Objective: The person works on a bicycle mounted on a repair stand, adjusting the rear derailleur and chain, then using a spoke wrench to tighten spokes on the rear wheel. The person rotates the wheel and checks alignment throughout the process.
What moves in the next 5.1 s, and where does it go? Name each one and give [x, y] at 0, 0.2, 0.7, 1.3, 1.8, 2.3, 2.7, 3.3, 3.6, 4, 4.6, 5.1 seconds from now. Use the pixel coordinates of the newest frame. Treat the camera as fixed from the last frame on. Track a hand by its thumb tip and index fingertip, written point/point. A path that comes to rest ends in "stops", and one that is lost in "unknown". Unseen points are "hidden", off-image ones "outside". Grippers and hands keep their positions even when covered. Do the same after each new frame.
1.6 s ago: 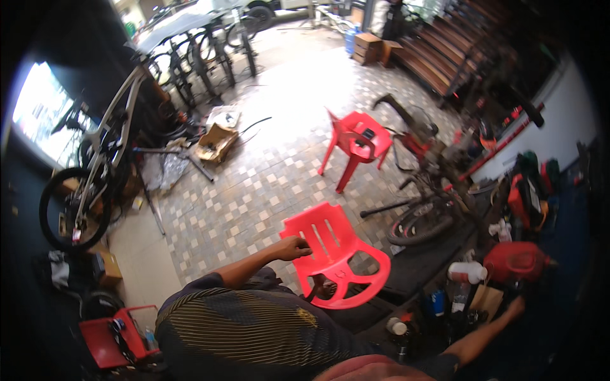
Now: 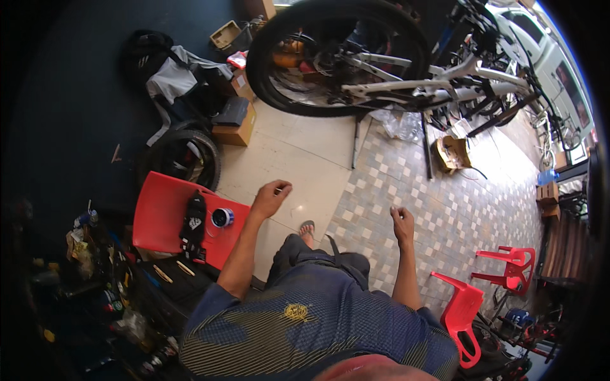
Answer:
rear bicycle wheel with black knobby tire: [335, 57] [335, 57] [342, 65] [345, 74] [353, 101] [344, 80] [344, 87] [344, 91] stops
small metal spoke wrench: hidden hidden hidden [398, 83] [413, 90] [418, 82] stops
left hand: [290, 189]/[289, 186] [248, 121]/[239, 107] [274, 48]/[267, 24] [264, 42]/[279, 29] [297, 85]/[300, 95] [277, 7]/[288, 20] [278, 25]/[284, 37] [288, 44]/[290, 53] [289, 47]/[292, 54] [288, 47]/[291, 56] [289, 53]/[295, 59] [288, 62]/[294, 68]
right hand: [391, 210]/[394, 216] [349, 169]/[355, 176] [376, 124]/[378, 135] [396, 82]/[399, 90] [412, 87]/[413, 96] [417, 78]/[420, 86] stops

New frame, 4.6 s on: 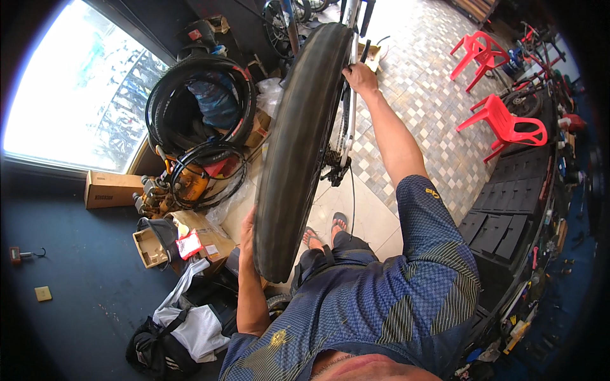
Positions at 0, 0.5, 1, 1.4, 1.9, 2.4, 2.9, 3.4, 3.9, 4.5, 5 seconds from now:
left hand: [260, 211]/[269, 205] [264, 212]/[272, 208] [266, 216]/[271, 207] [266, 215]/[271, 206] [268, 216]/[274, 208] [267, 215]/[278, 211] [267, 213]/[279, 210] [268, 215]/[277, 209] [266, 216]/[276, 210] [264, 210]/[275, 208] [280, 166]/[289, 154]

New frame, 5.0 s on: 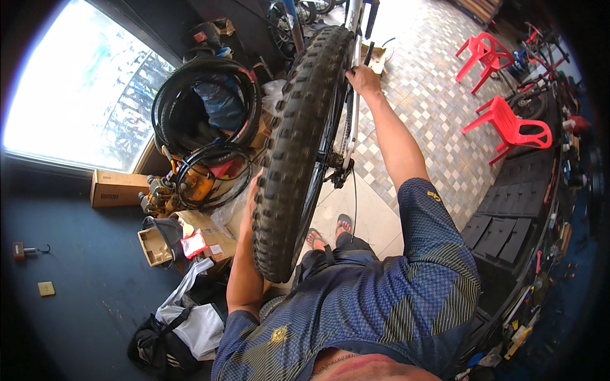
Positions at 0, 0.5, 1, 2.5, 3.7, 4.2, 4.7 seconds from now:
rear bicycle wheel with black knobby tire: [300, 151] [301, 151] [298, 152] [280, 149] [276, 147] [276, 146] [282, 147]
small metal spoke wrench: [351, 70] [351, 70] [349, 70] [323, 69] [322, 66] [327, 65] [327, 68]
left hand: [283, 168]/[291, 156] [269, 210]/[275, 196] [281, 227]/[288, 230] [313, 87]/[314, 91] [309, 84]/[310, 87] [305, 87]/[308, 87] [315, 89]/[316, 90]
right hand: [345, 71]/[351, 73] [347, 71]/[352, 72] [345, 71]/[352, 74] [325, 72]/[320, 64] [319, 67]/[325, 62] [319, 66]/[330, 65] [324, 73]/[323, 62]

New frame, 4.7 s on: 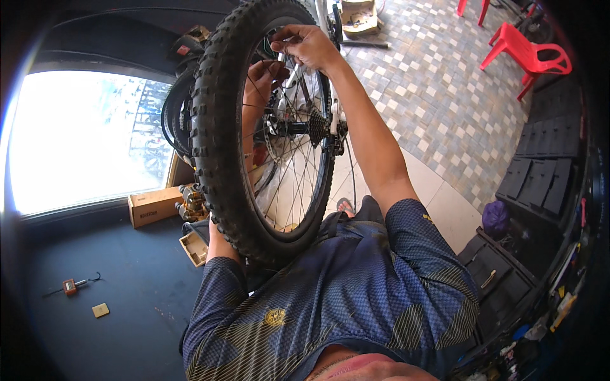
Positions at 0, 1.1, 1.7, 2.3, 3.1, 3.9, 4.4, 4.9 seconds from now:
small metal spoke wrench: [274, 41] [268, 47] [270, 40] [269, 48] [271, 48] [274, 39] [284, 46] [288, 44]
left hand: [276, 65]/[280, 64] [276, 65]/[276, 68] [275, 71]/[276, 69] [277, 66]/[276, 68] [277, 65]/[276, 68] [283, 67]/[283, 70] [268, 98]/[270, 98] [268, 111]/[270, 108]
right hand: [272, 47]/[268, 36] [264, 51]/[280, 48] [264, 43]/[276, 41] [271, 47]/[265, 51] [258, 52]/[278, 50] [269, 46]/[276, 40] [275, 43]/[274, 50] [276, 46]/[278, 43]

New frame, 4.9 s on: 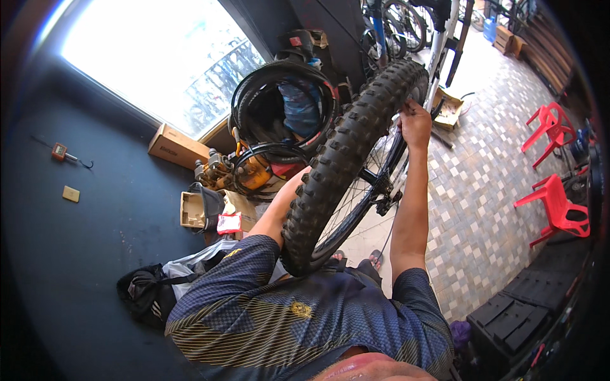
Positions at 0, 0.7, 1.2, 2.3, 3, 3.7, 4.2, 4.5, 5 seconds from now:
small metal spoke wrench: [404, 108] [403, 103] [412, 136] [420, 130] [405, 98] stops
left hand: [359, 146]/[359, 145] [342, 156]/[345, 154] [322, 173]/[328, 168] [392, 122]/[395, 121] stops
right hand: [397, 103]/[397, 101] [393, 100]/[400, 101] [415, 129]/[411, 132] [419, 123]/[418, 122] [402, 98]/[404, 101] [406, 100]/[398, 97] [404, 98]/[404, 100] [406, 101]/[400, 99] [408, 103]/[399, 100]

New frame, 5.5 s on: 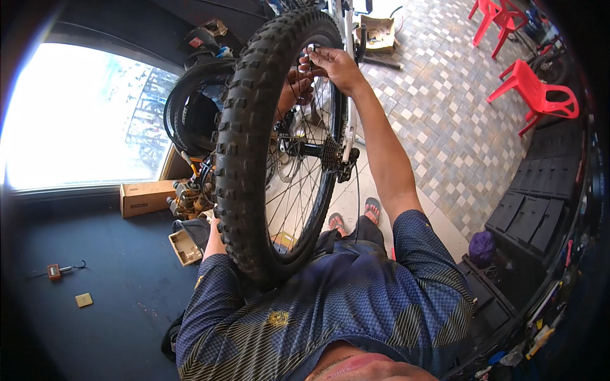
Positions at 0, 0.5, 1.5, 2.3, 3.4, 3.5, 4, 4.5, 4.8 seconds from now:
rear bicycle wheel with black knobby tire: [280, 148] [278, 149] [266, 145] [273, 151] [274, 153] stops
small metal spoke wrench: [311, 50] [311, 50] [308, 46] [288, 108] [279, 85] stops
left hand: [311, 78]/[310, 80] [310, 79]/[309, 81] [311, 78]/[311, 79] [275, 128]/[283, 123] [285, 114]/[290, 115] stops
right hand: [309, 54]/[303, 56] [304, 54]/[309, 56] [304, 51]/[311, 52] [301, 109]/[288, 100] [281, 87]/[266, 77] [286, 91]/[271, 83] [280, 95]/[271, 82] [277, 93]/[276, 80] [279, 90]/[287, 81]

